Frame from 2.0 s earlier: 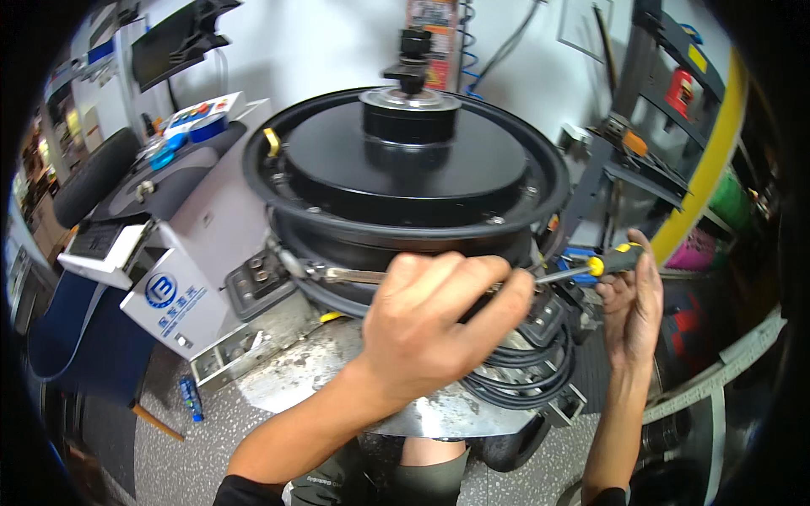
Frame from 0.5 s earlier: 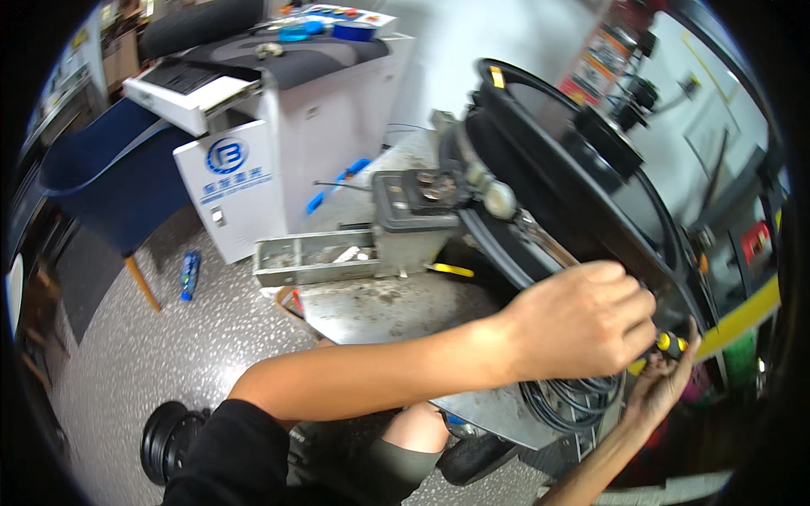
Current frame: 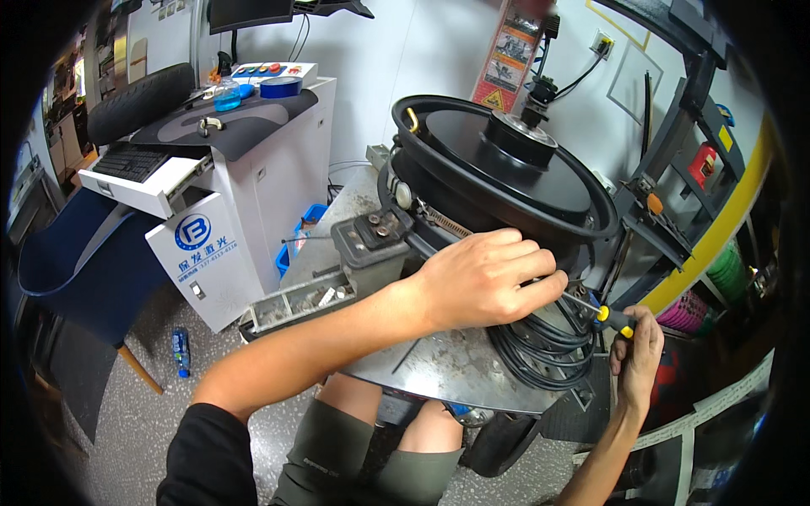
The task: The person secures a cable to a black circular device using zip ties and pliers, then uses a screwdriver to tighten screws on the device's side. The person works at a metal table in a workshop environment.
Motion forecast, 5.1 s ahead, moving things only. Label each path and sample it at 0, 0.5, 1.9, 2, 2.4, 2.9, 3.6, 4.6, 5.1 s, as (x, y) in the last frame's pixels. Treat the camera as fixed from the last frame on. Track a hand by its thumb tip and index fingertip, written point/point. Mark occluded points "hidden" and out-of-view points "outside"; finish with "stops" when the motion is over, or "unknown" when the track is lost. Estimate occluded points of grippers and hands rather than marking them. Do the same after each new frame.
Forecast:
yellow and black screwdriver: (606, 315) (630, 330) (610, 328) (608, 326) (592, 329) (591, 324) (588, 321) (596, 337) (596, 327)
metal hose clamp band: (448, 224) (470, 235) (449, 233) (446, 234) (435, 229) (555, 285) (533, 279) (550, 285) (551, 285)
left hand: (535, 292)/(552, 278) (547, 307)/(555, 298) (535, 300)/(550, 285) (535, 299)/(549, 283) (524, 312)/(547, 279) (517, 288)/(548, 263) (514, 286)/(528, 262) (517, 300)/(533, 282) (519, 300)/(531, 279)
right hand: (646, 312)/(624, 318) (656, 338)/(648, 322) (658, 310)/(629, 330) (656, 323)/(630, 324) (645, 330)/(620, 319) (653, 316)/(618, 333) (643, 336)/(618, 324) (624, 366)/(645, 329) (622, 360)/(647, 330)

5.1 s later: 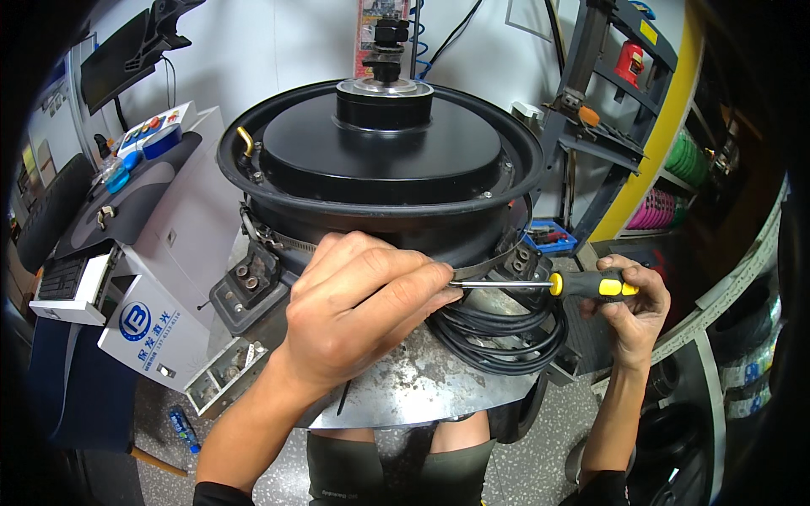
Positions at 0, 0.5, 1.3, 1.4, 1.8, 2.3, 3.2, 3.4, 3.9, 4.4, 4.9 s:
yellow and black screwdriver: (557, 283) (571, 284) (574, 292) (571, 299) (572, 288) (563, 283) (573, 294) (565, 274) (573, 292) (551, 299) (580, 288)
metal hose clamp band: (473, 268) (314, 241) (327, 238) (328, 237) (338, 233) (345, 233) (341, 235) (332, 239) (328, 243) (305, 241) (363, 229)
left hand: (441, 296)/(441, 273) (455, 302)/(455, 278) (444, 302)/(456, 278) (448, 299)/(458, 278) (450, 300)/(464, 276) (457, 301)/(469, 273) (455, 303)/(470, 276) (451, 303)/(465, 278) (449, 301)/(463, 277) (439, 296)/(456, 280) (462, 299)/(465, 285)
right hand: (600, 314)/(621, 269) (641, 276)/(605, 286) (598, 304)/(598, 293) (584, 311)/(588, 301) (584, 302)/(581, 279) (579, 287)/(570, 272) (568, 327)/(561, 287) (563, 287)/(568, 249) (567, 303)/(582, 269) (551, 325)/(542, 274) (580, 303)/(579, 290)

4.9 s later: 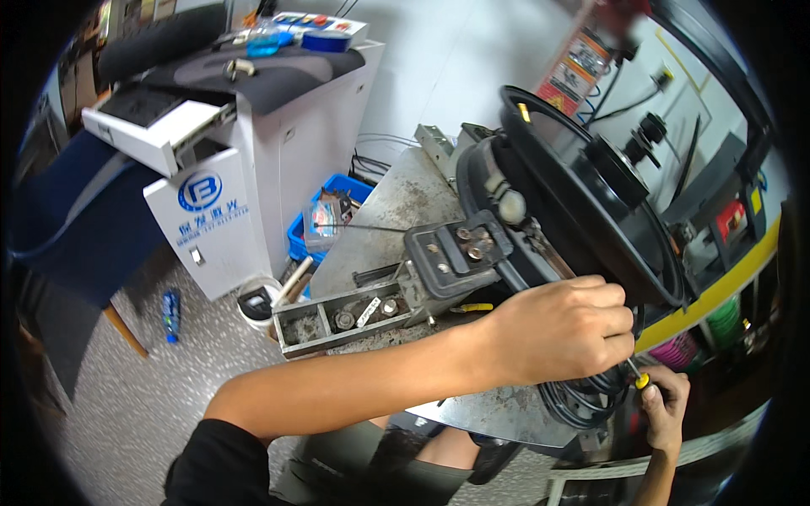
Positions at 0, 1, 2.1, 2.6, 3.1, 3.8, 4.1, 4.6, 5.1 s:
yellow and black screwdriver: (642, 381) (629, 376) (620, 377) (604, 372) (629, 374) (611, 366) (621, 370) (612, 367) (612, 367)
metal hose clamp band: (552, 257) (608, 335) (591, 321) (612, 331) (530, 251) (619, 330) (613, 328) (540, 249) (613, 329)
left hand: (599, 351)/(608, 343) (573, 330)/(632, 303) (560, 310)/(594, 311) (574, 322)/(601, 322) (590, 346)/(616, 332) (585, 325)/(608, 323) (581, 317)/(638, 294) (581, 325)/(621, 317) (584, 321)/(624, 312)
right hand: (641, 391)/(636, 382) (626, 388)/(648, 366) (647, 406)/(645, 385) (657, 393)/(634, 384) (672, 391)/(644, 383) (673, 379)/(640, 380) (663, 400)/(650, 381) (665, 379)/(636, 386) (662, 376)/(638, 375)

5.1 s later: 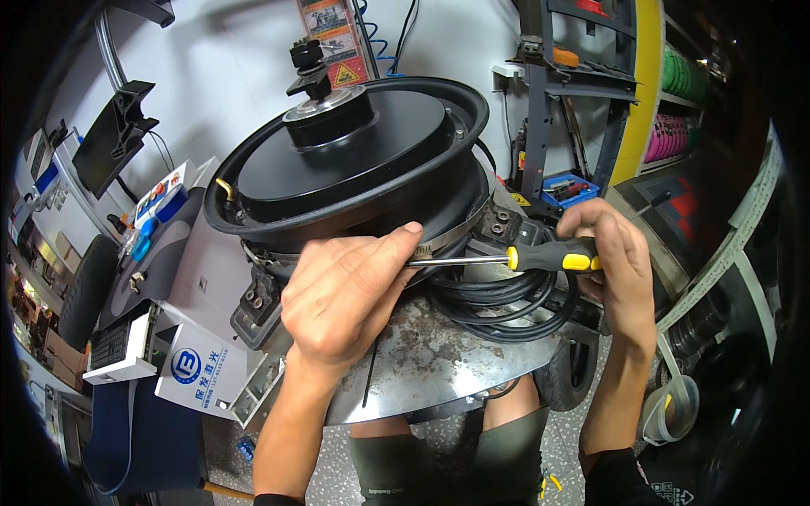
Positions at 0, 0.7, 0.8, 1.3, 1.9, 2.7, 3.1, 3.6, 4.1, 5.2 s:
yellow and black screwdriver: (516, 258) (529, 248) (533, 248) (524, 254) (519, 253) (569, 233) (569, 230) (517, 256) (541, 266) (499, 254)
metal hose clamp band: (438, 243) (448, 237) (449, 238) (442, 241) (440, 241) (320, 245) (318, 242) (447, 237) (308, 260) (427, 244)
left hand: (408, 260)/(412, 227) (412, 260)/(410, 233) (413, 263)/(416, 230) (412, 259)/(410, 228) (406, 263)/(405, 225) (434, 253)/(439, 225) (434, 252)/(440, 225) (403, 261)/(414, 230) (432, 261)/(441, 229) (400, 260)/(400, 213)
right hand: (589, 216)/(568, 235) (612, 217)/(582, 234) (617, 210)/(580, 229) (607, 219)/(572, 241) (588, 225)/(576, 247) (621, 230)/(602, 227) (630, 228)/(605, 218) (545, 262)/(535, 229) (566, 309)/(541, 277) (539, 290)/(506, 254)

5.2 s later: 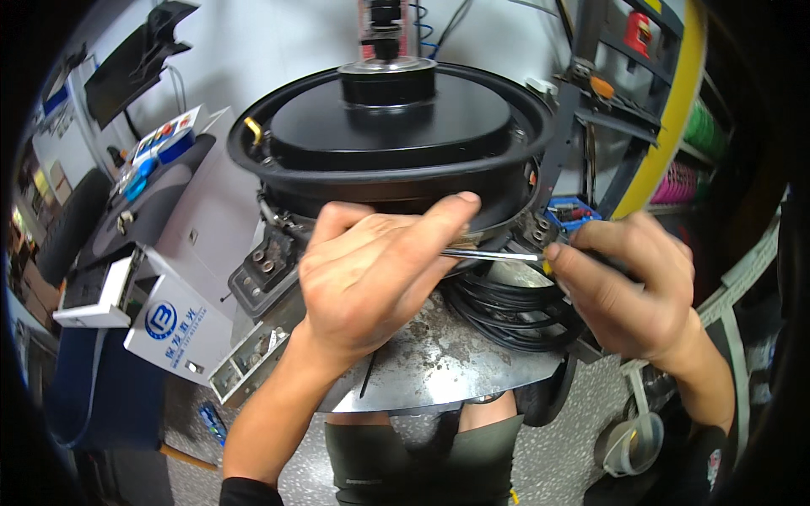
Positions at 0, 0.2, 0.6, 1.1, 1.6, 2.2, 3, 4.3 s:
yellow and black screwdriver: (540, 261) (531, 283) (534, 288) (557, 283) (583, 280) (524, 273) (554, 277) (529, 279)
metal hose clamp band: (473, 237) (459, 243) (466, 240) (312, 225) (341, 209) (469, 230) (309, 221) (453, 238)
left hand: (435, 247)/(459, 197) (422, 246)/(445, 193) (420, 247)/(445, 198) (448, 247)/(475, 221) (475, 246)/(486, 227) (421, 246)/(438, 226) (442, 250)/(466, 232) (420, 245)/(439, 208)
right hand: (568, 303)/(553, 262) (560, 303)/(549, 269) (556, 297)/(540, 271) (579, 279)/(573, 257) (596, 292)/(605, 259) (562, 299)/(556, 275) (603, 301)/(603, 272) (598, 300)/(601, 273)

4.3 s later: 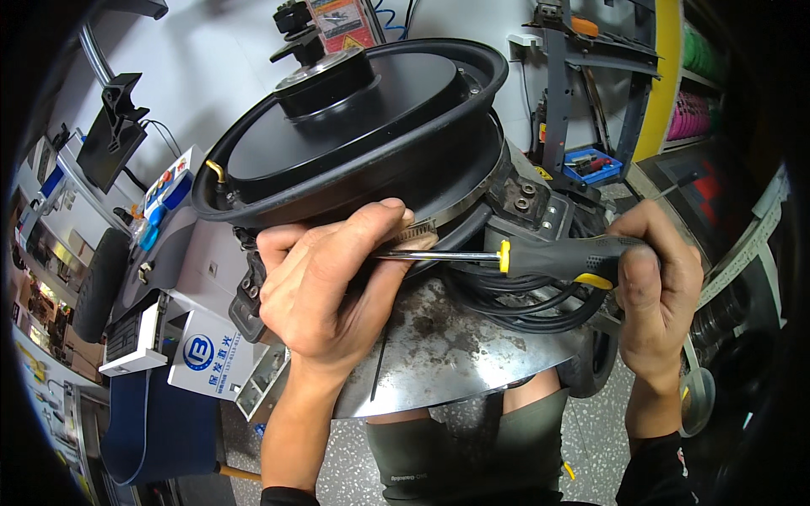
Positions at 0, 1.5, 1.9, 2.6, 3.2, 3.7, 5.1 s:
yellow and black screwdriver: (521, 257) (543, 256) (528, 271) (564, 255) (619, 214) (619, 206) (541, 263)
metal hose clamp band: (423, 228) (430, 225) (428, 225) (460, 211) (331, 201) (338, 193) (281, 235)
left hand: (396, 241)/(390, 202) (391, 238)/(401, 200) (398, 241)/(388, 199) (411, 236)/(416, 199) (451, 218)/(452, 195) (455, 227)/(449, 235) (418, 218)/(428, 162)
right hand: (603, 273)/(612, 235) (621, 311)/(636, 230) (622, 308)/(622, 251) (640, 302)/(641, 241) (657, 257)/(663, 206) (642, 252)/(653, 212) (575, 277)/(545, 233)

